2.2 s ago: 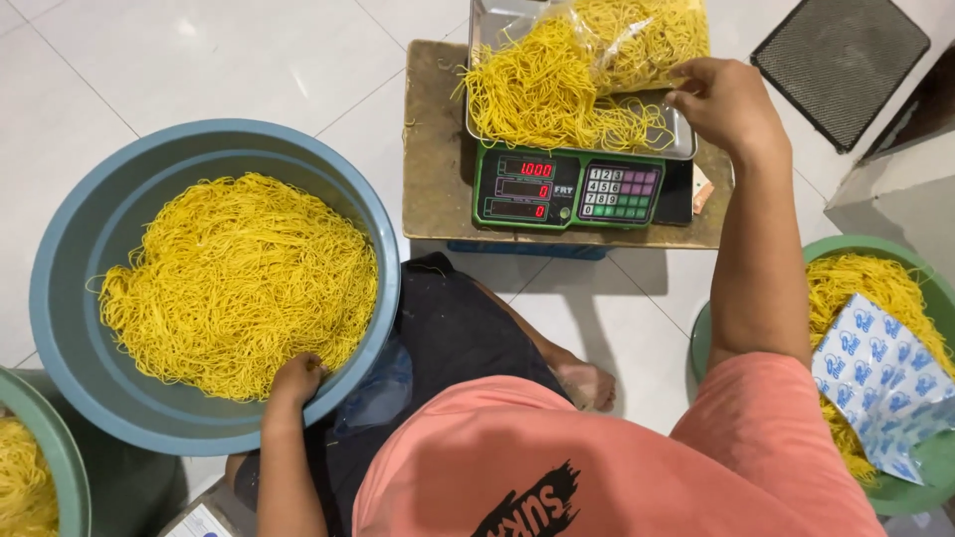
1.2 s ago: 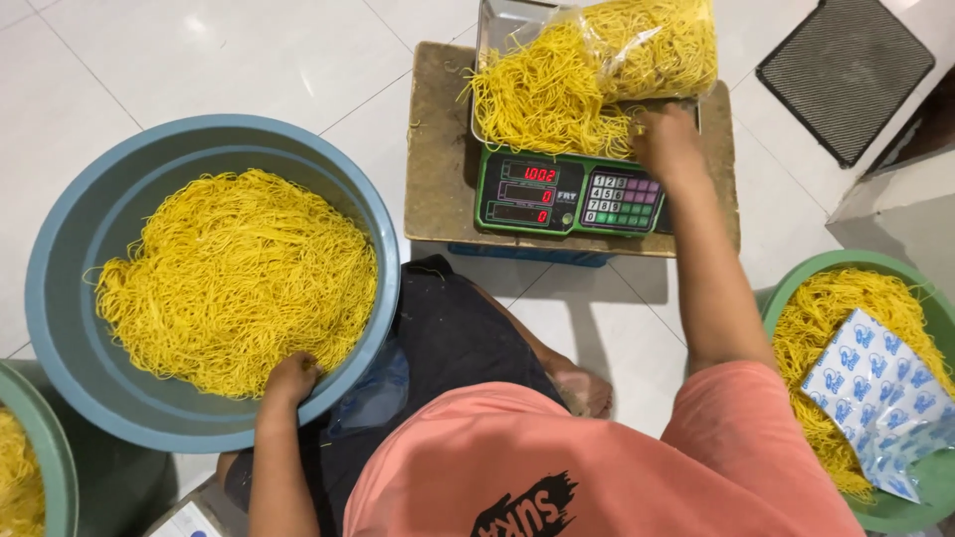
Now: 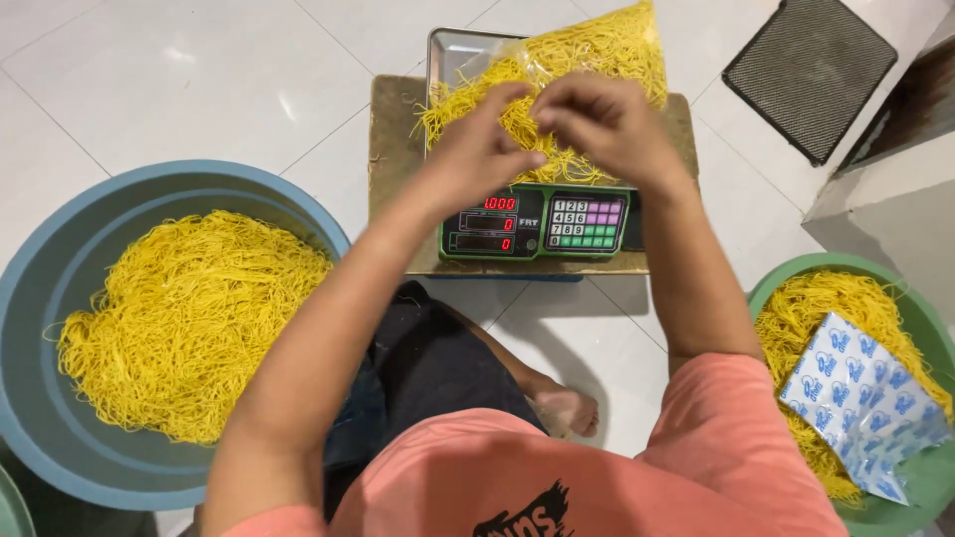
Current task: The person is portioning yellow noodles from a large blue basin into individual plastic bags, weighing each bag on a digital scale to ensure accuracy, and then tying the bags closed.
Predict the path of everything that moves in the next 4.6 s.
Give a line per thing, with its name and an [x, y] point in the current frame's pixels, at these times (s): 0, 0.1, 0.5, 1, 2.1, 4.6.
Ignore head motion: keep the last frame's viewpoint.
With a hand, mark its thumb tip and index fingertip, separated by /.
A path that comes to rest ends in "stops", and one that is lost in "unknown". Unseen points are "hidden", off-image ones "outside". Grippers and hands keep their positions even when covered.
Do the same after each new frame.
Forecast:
left hand: [539, 162]/[527, 84] [546, 158]/[554, 158] [507, 44]/[527, 46] [117, 176]/[122, 163] [305, 372]/[300, 345] [440, 502]/[446, 454]
right hand: [541, 121]/[536, 116] [535, 131]/[531, 121] [554, 131]/[548, 126] [612, 125]/[602, 106] [575, 171]/[571, 168] [648, 127]/[643, 133]

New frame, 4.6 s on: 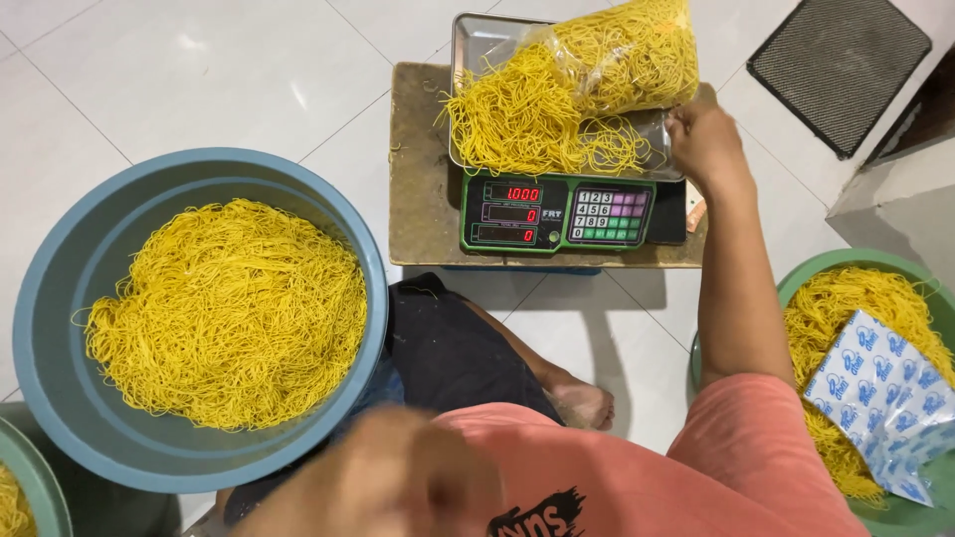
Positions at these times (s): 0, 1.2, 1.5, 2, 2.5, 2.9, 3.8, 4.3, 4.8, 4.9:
clear plastic bag of yellow noodles: [624, 60] [599, 65] [594, 74] [577, 48] [376, 115] [256, 348] [266, 390] [269, 388] [253, 406] [256, 406]
loose clump of yellow noodles: [519, 119] [495, 128] [492, 127] [520, 119] [452, 156] [310, 302] [312, 409] [314, 398] [255, 411] [262, 407]
left hand: [471, 495]/[477, 448] [497, 63]/[511, 34] [516, 45]/[509, 45] [507, 6]/[509, 8] [307, 14]/[315, 51] [232, 306]/[237, 305] [225, 385]/[241, 383] [232, 377]/[256, 377] [222, 379]/[245, 368] [226, 379]/[249, 368]
right hand: [673, 120]/[667, 127] [474, 160]/[531, 142] [475, 170]/[504, 155] [509, 165]/[523, 137] [484, 189]/[478, 156] [345, 295]/[328, 247] [279, 395]/[273, 387] [280, 377]/[286, 375] [285, 435]/[275, 325] [300, 442]/[289, 327]

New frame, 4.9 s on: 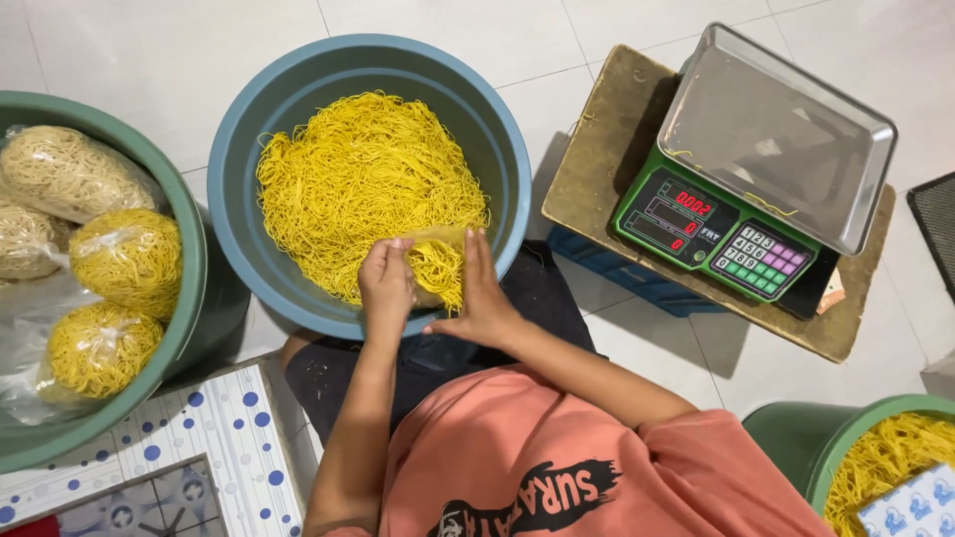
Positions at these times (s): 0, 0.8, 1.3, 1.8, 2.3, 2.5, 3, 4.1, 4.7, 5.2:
clear plastic bag of yellow noodles: [434, 270] [424, 273] [430, 272] [413, 279] [383, 285] [381, 285] [380, 286] [411, 272] [426, 262] [422, 265]
left hand: [392, 243]/[409, 244] [385, 256]/[403, 256] [393, 273]/[405, 282] [358, 258]/[371, 256] [310, 288]/[319, 282] [297, 292]/[309, 287] [306, 295]/[317, 289] [351, 266]/[364, 255] [383, 274]/[395, 265] [388, 273]/[401, 272]
right hand: [427, 324]/[468, 224] [442, 280]/[423, 268] [413, 298]/[400, 284] [433, 312]/[426, 296] [540, 263]/[543, 257] [535, 262]/[545, 254] [555, 264]/[555, 263] [458, 225]/[437, 205] [423, 287]/[428, 288] [419, 290]/[427, 282]

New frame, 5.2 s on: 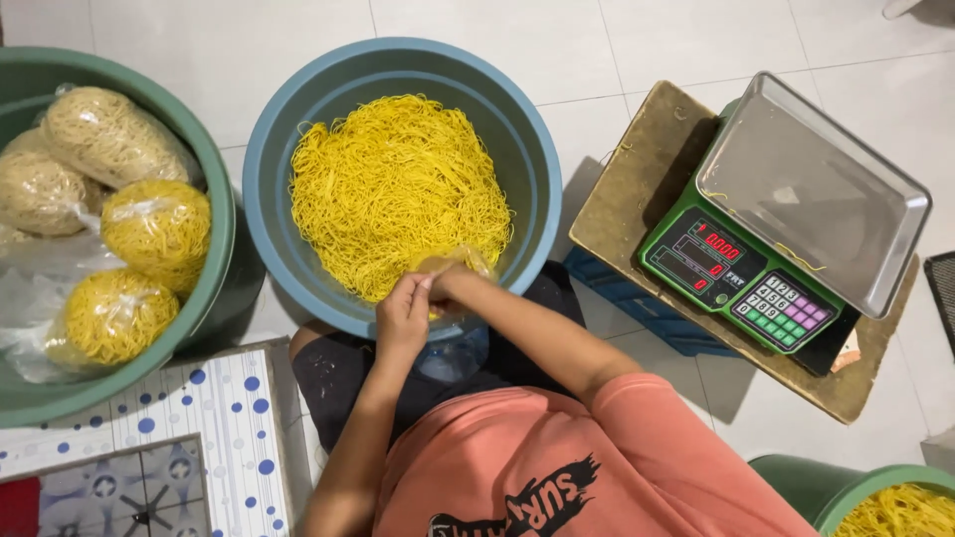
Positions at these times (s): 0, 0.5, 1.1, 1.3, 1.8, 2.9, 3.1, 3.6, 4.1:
clear plastic bag of yellow noodles: [452, 276] [458, 278] [460, 282] [462, 279] [444, 278] [431, 282] [436, 281] [454, 288] [453, 265]
left hand: [422, 281]/[435, 282] [425, 274]/[436, 269] [420, 284]/[422, 259] [422, 300]/[418, 257] [459, 299]/[463, 298] [456, 306]/[440, 303] [454, 302]/[450, 296] [457, 362]/[451, 314] [415, 274]/[409, 282]
right hand: [443, 298]/[451, 292] [438, 288]/[444, 289] [525, 313]/[520, 275] [525, 301]/[512, 271] [497, 298]/[501, 302] [455, 329]/[460, 331] [484, 320]/[487, 318] [496, 338]/[478, 314] [504, 252]/[506, 251]

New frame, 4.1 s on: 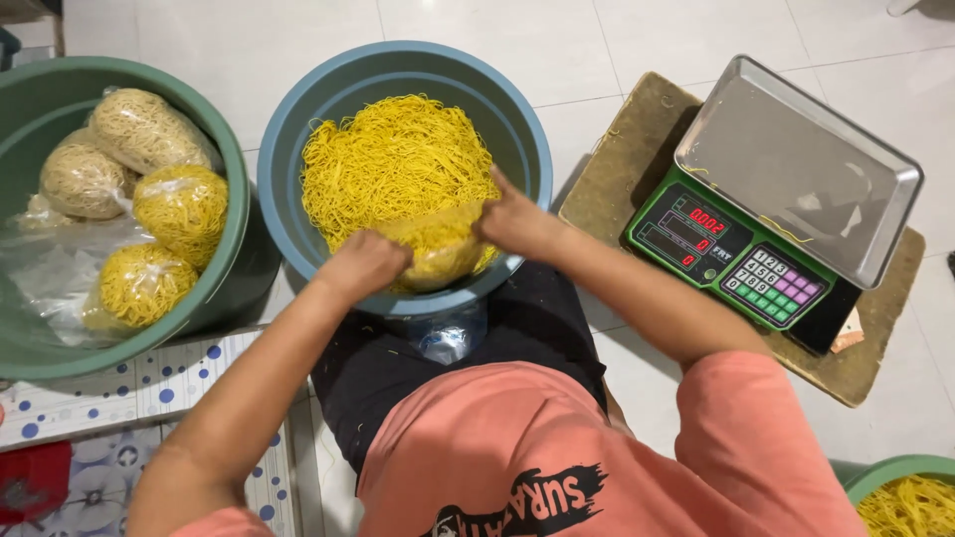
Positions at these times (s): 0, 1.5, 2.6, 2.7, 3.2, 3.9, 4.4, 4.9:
clear plastic bag of yellow noodles: [436, 246] [572, 323] [535, 311] [536, 310] [558, 308] [543, 306] stops
left hand: [399, 255]/[394, 264] [528, 334]/[519, 332] [535, 273]/[522, 300] [533, 275]/[521, 304] [555, 295]/[560, 241] [536, 303]/[527, 308] [536, 279]/[522, 304] [539, 322]/[537, 299]
right hand: [485, 233]/[487, 232] [635, 345]/[641, 345] [542, 310]/[555, 260] [539, 314]/[562, 273] [546, 277]/[573, 293] [556, 319]/[563, 289] [549, 299]/[547, 305] [550, 294]/[546, 298]

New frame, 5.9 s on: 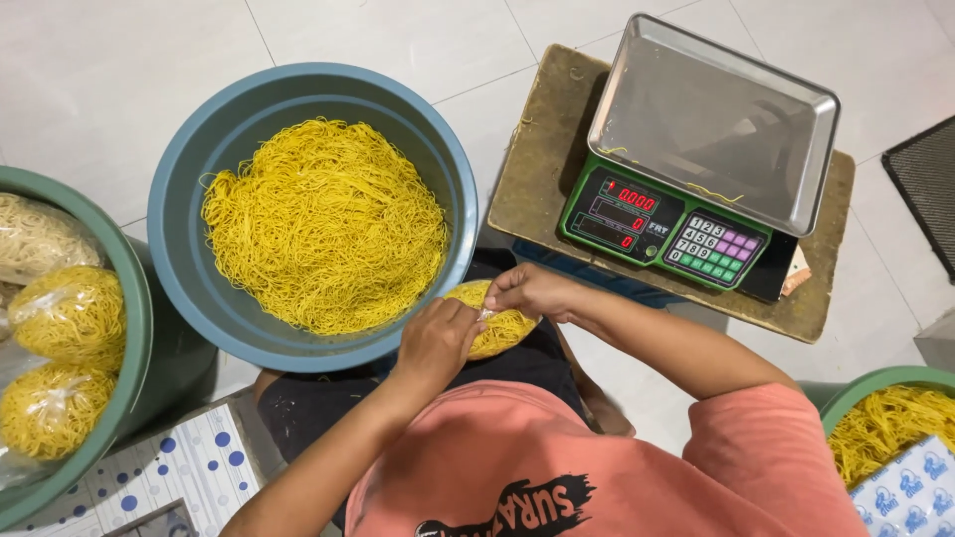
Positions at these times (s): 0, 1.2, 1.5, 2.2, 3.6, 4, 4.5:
left hand: [483, 324]/[474, 319] [470, 313]/[469, 313] [471, 313]/[469, 314] [470, 308]/[470, 306] [479, 280]/[482, 288] [488, 275]/[493, 290] [496, 281]/[498, 295]
right hand: [494, 304]/[492, 306] [455, 147]/[454, 141] [417, 193]/[404, 167] [478, 317]/[474, 298] [484, 267]/[487, 278] [492, 263]/[486, 264] [491, 238]/[483, 262]

